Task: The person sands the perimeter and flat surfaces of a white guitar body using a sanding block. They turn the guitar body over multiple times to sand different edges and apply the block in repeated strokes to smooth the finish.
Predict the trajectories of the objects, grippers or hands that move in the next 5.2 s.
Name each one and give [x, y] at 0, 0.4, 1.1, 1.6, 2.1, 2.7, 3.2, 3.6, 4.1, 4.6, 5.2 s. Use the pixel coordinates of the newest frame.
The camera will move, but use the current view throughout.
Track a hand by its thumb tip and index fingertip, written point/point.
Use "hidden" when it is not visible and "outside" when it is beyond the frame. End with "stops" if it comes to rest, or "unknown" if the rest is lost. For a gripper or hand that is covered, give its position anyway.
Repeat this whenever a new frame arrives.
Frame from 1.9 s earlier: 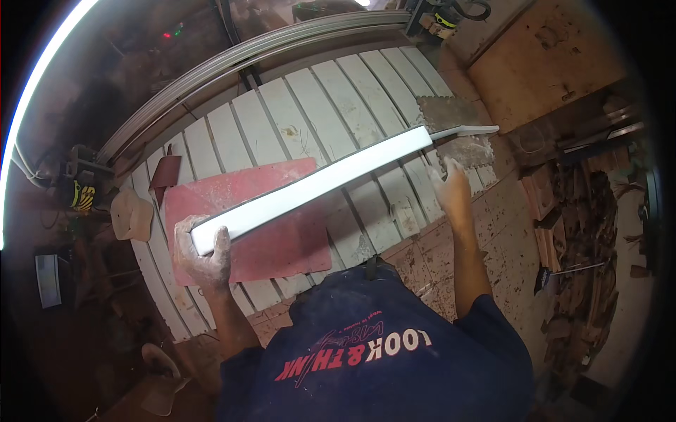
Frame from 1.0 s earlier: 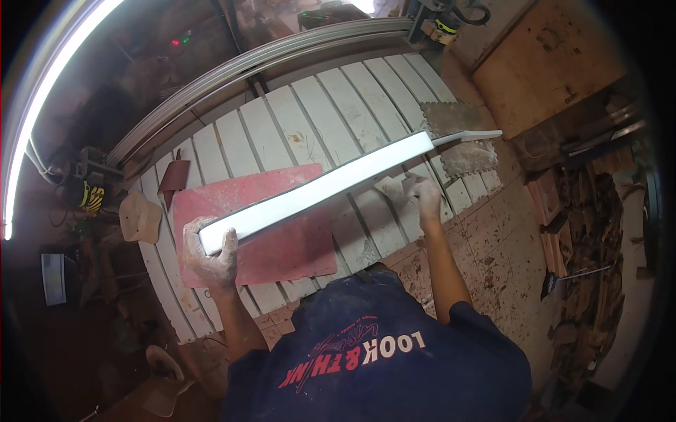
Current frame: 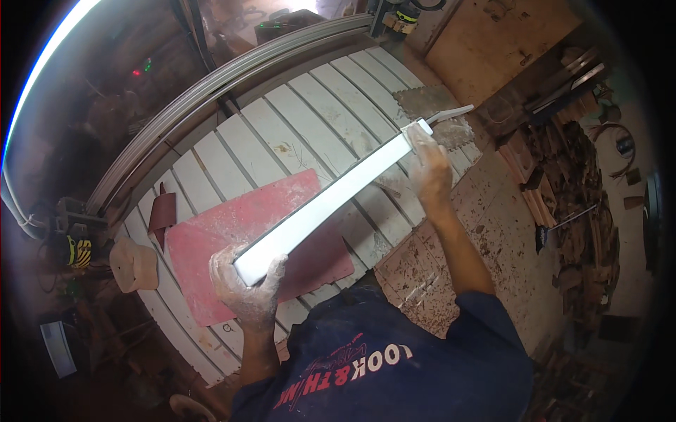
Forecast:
white guitar body: [336, 197] [335, 199] [325, 205] [323, 199] [320, 194] [319, 194] [321, 192] [321, 191] [318, 193] [320, 198] [322, 200]
folded sandpaper piece: [416, 137] [362, 175] [417, 132] [400, 143] [365, 166] [376, 158] [364, 172] [394, 141] [334, 194] [339, 192] [360, 183]
left hand: [282, 257]/[244, 249] [287, 258]/[246, 249] [292, 258]/[247, 249] [281, 248]/[239, 240] [273, 243]/[234, 235] [271, 244]/[232, 236] [269, 240]/[230, 232] [263, 241]/[226, 233] [261, 239]/[224, 231] [273, 243]/[234, 236] [279, 248]/[238, 241]
right hand: [411, 160]/[407, 151] [385, 178]/[372, 156] [407, 153]/[399, 139] [399, 160]/[393, 151] [387, 174]/[378, 161] [390, 164]/[384, 150] [370, 193]/[364, 183] [395, 161]/[389, 153] [353, 199]/[353, 201] [361, 197]/[353, 194] [370, 193]/[360, 186]

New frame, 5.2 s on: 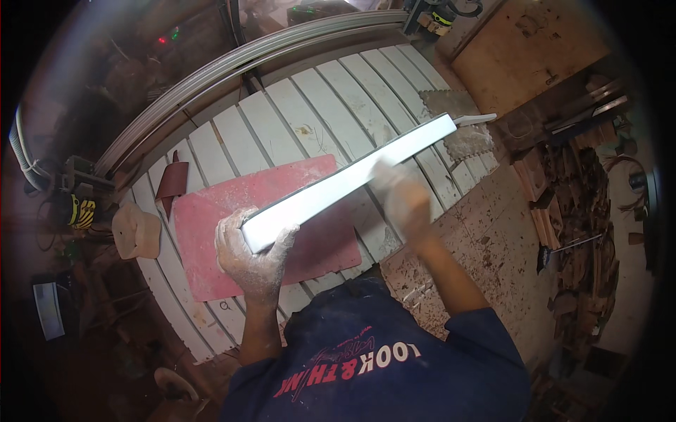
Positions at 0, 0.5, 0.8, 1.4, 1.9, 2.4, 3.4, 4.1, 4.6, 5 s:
white guitar body: [346, 181] [349, 180] [351, 180] [352, 179] [350, 181] [353, 179] [349, 173] [343, 179] [336, 167] [322, 167]
folded sandpaper piece: [382, 172] [411, 148] [418, 142] [424, 139] [412, 148] [410, 147] [406, 165] [366, 199] [425, 149] [412, 122]
left hand: [295, 225]/[254, 212] [297, 226]/[256, 213] [298, 227]/[257, 215] [299, 227]/[258, 215] [299, 231]/[257, 217] [296, 224]/[254, 212] [273, 211]/[239, 200] [265, 206]/[231, 198] [237, 191]/[207, 188] [217, 190]/[196, 192]
right hand: [392, 184]/[383, 175] [419, 170]/[414, 156] [422, 159]/[414, 139] [419, 160]/[414, 152] [410, 166]/[401, 155] [409, 166]/[404, 164] [414, 168]/[412, 129] [369, 196]/[362, 158] [433, 140]/[432, 126] [408, 136]/[408, 116]

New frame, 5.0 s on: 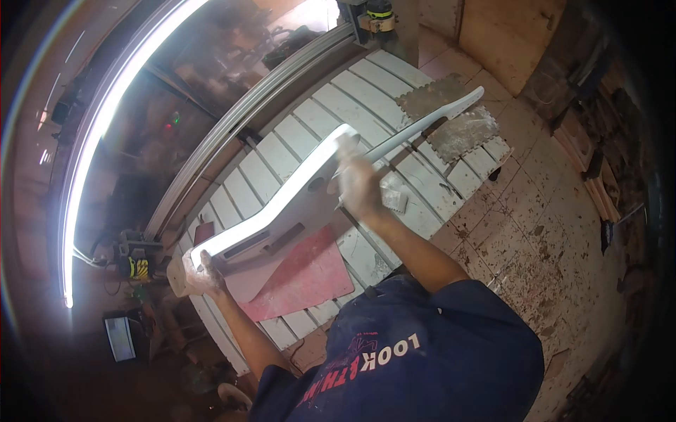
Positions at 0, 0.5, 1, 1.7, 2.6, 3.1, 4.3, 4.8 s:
white guitar body: [287, 211] [282, 218] [280, 218] [284, 220] [285, 225] [281, 223] [268, 236] [265, 230]
folded sandpaper piece: [346, 148] [344, 142] [337, 150] [355, 142] [347, 157] [321, 173] [332, 177] [316, 188]
left hand: [201, 247]/[195, 248] [200, 253]/[194, 251] [196, 255]/[192, 252] [198, 263]/[195, 260] [201, 270]/[199, 266] [203, 260]/[196, 256] [230, 247]/[210, 244] [225, 244]/[206, 242]
right hand: [347, 163]/[340, 143] [338, 167]/[324, 154] [345, 167]/[324, 154] [366, 156]/[347, 137] [352, 177]/[330, 164] [332, 192]/[314, 165] [339, 206]/[327, 183] [328, 202]/[308, 182]

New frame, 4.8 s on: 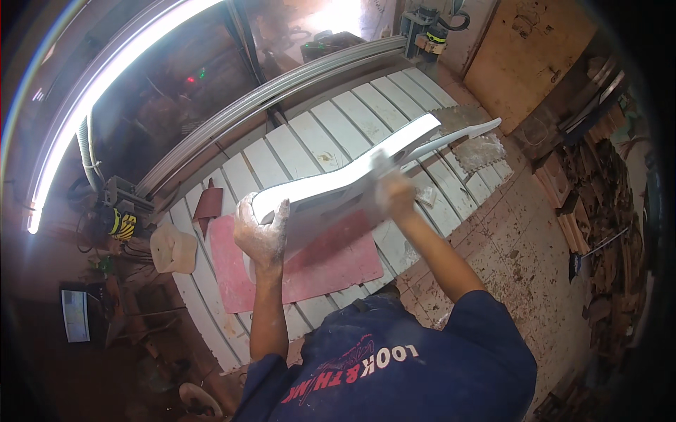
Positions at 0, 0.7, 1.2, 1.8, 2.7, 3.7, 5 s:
white guitar body: [336, 190] [342, 187] [340, 188] [347, 187] [350, 205] [343, 207] [334, 201]
folded sandpaper piece: [381, 164] [410, 145] [445, 121] [386, 171] [446, 144] [389, 188] [448, 167]
left hand: [282, 199]/[252, 193] [282, 204]/[251, 199] [281, 201]/[250, 196] [294, 211]/[261, 205] [325, 236]/[286, 225] [328, 239]/[285, 224] [319, 224]/[280, 212]
right hand: [386, 179]/[378, 155] [414, 157]/[403, 136] [446, 136]/[440, 113] [405, 176]/[395, 166] [438, 161]/[431, 140] [405, 187]/[397, 169] [458, 156]/[452, 124]

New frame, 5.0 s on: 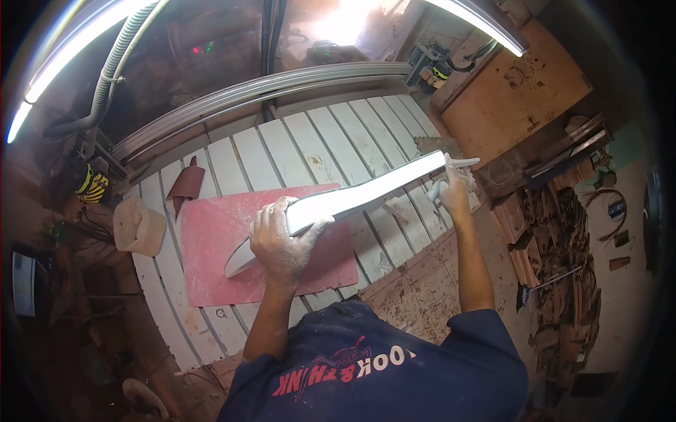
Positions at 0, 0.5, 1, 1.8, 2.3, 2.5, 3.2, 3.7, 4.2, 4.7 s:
white guitar body: [351, 200] [351, 200] [354, 202] [330, 210] [328, 217] [325, 222] [322, 225] [333, 223] [336, 225] [349, 225]
folded sandpaper piece: [436, 191] [360, 238] [398, 210] [357, 237] [363, 234] [365, 235] [350, 249] [359, 255] [401, 228] [454, 216]
left hand: [330, 220]/[292, 201] [330, 222]/[293, 203] [335, 232]/[294, 211] [289, 251]/[251, 223] [294, 273]/[239, 248] [357, 281]/[295, 225] [330, 250]/[295, 207] [331, 265]/[323, 221] [334, 278]/[333, 237] [336, 282]/[336, 244]
right hand: [447, 183]/[447, 155] [369, 232]/[357, 193] [409, 206]/[407, 173] [374, 230]/[368, 187] [375, 227]/[374, 185] [377, 229]/[377, 186] [365, 242]/[359, 195] [372, 245]/[362, 205] [408, 227]/[409, 192] [463, 214]/[471, 189]

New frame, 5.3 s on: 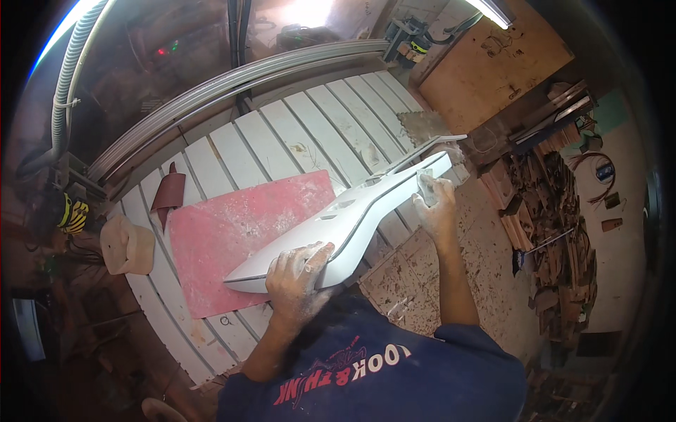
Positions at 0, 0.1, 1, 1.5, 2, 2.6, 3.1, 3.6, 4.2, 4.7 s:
folded sandpaper piece: [426, 186] [425, 184] [424, 172] [412, 187] [413, 185] [410, 188] [406, 189] [410, 192] [407, 188] [400, 196]
right hand: [422, 196]/[425, 176] [420, 195]/[425, 174] [427, 182]/[420, 163] [408, 195]/[405, 181] [410, 189]/[406, 178] [401, 191]/[399, 183] [395, 190]/[393, 183] [403, 193]/[400, 184] [401, 191]/[393, 181] [399, 194]/[393, 188]

